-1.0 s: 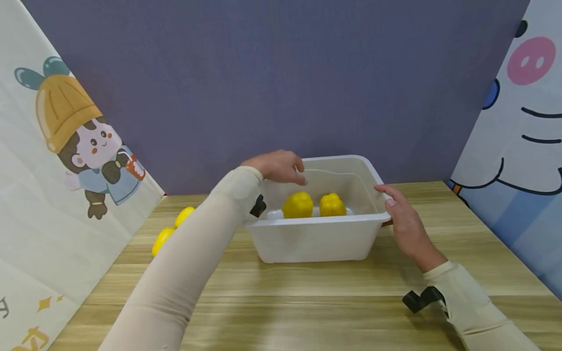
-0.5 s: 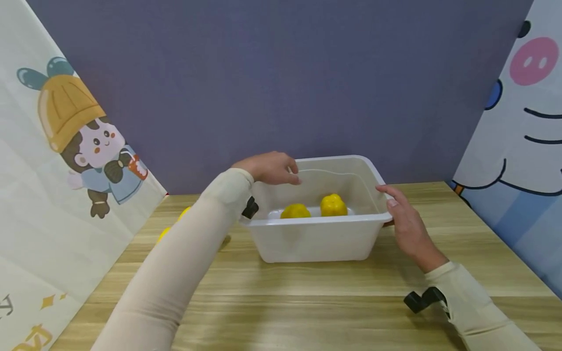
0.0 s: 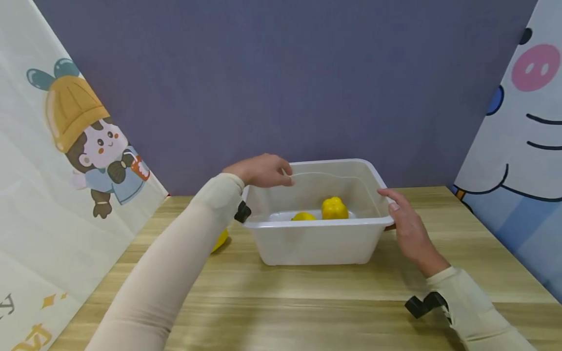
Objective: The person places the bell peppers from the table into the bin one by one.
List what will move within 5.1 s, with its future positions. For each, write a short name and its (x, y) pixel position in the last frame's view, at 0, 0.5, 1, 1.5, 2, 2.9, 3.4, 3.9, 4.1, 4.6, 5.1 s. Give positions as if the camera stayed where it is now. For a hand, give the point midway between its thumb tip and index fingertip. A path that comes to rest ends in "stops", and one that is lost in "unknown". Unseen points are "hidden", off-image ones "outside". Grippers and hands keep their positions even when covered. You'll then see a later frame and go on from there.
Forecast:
left hand: (296, 180) (289, 177) (281, 181) (273, 184) (256, 179) (238, 192) (229, 199) (227, 205) (223, 206) (214, 210) (214, 219)

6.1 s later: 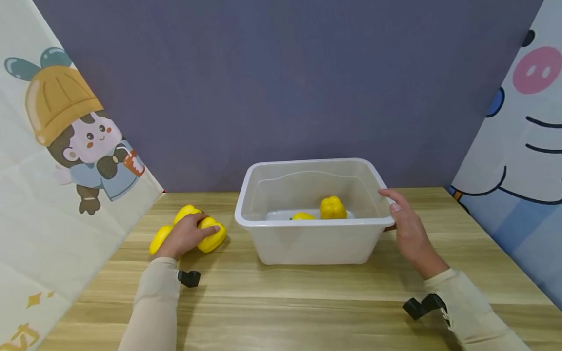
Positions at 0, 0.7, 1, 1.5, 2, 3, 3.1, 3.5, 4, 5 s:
yellow bell pepper: (211, 235) (215, 235) (215, 235) (217, 237) (219, 236) (220, 235) (220, 234) (221, 232) (222, 229) (222, 221)
left hand: (214, 222) (219, 221) (220, 221) (222, 224) (224, 224) (225, 222) (226, 221) (226, 220) (228, 217) (228, 209)

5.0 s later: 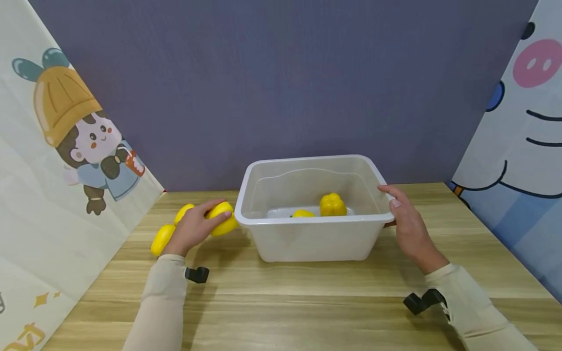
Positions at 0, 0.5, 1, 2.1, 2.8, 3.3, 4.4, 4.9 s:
yellow bell pepper: (222, 219) (222, 217) (220, 213) (214, 202) (217, 194) (222, 188) (244, 185) (255, 183)
left hand: (229, 207) (229, 205) (227, 201) (218, 190) (222, 181) (227, 173) (253, 173) (266, 172)

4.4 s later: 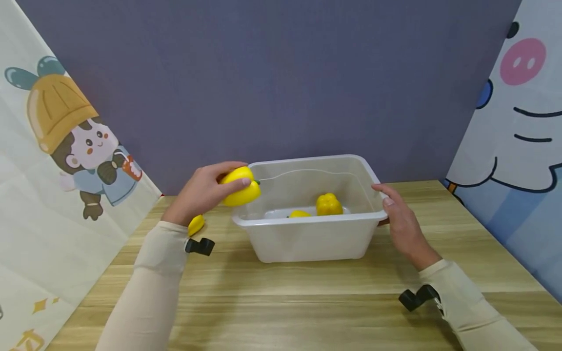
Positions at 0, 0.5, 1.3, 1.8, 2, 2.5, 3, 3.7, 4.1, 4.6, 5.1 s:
yellow bell pepper: (241, 186) (251, 184) (260, 179) (267, 175) (267, 175) (270, 176) (273, 174) (274, 175) (276, 176) (276, 178) (273, 217)
left hand: (249, 174) (262, 173) (272, 166) (278, 164) (279, 164) (282, 164) stops

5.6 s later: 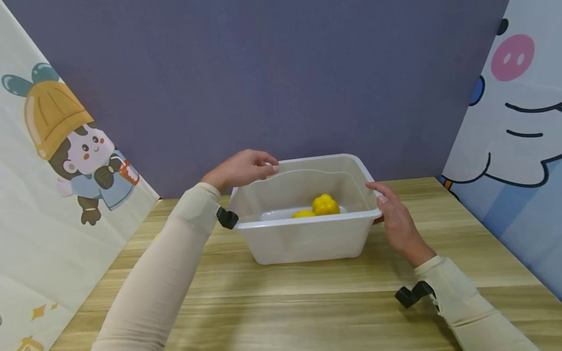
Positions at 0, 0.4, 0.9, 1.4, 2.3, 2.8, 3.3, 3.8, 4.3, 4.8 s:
left hand: (280, 168) (272, 167) (257, 172) (245, 168) (231, 179) (220, 191) (213, 205) (205, 215) (194, 215) (188, 220)

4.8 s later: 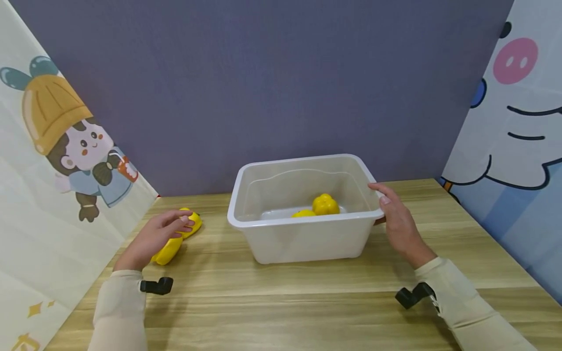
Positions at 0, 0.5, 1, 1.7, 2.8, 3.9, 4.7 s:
left hand: (190, 217) (186, 218) (174, 215) (165, 226) (170, 235) stops

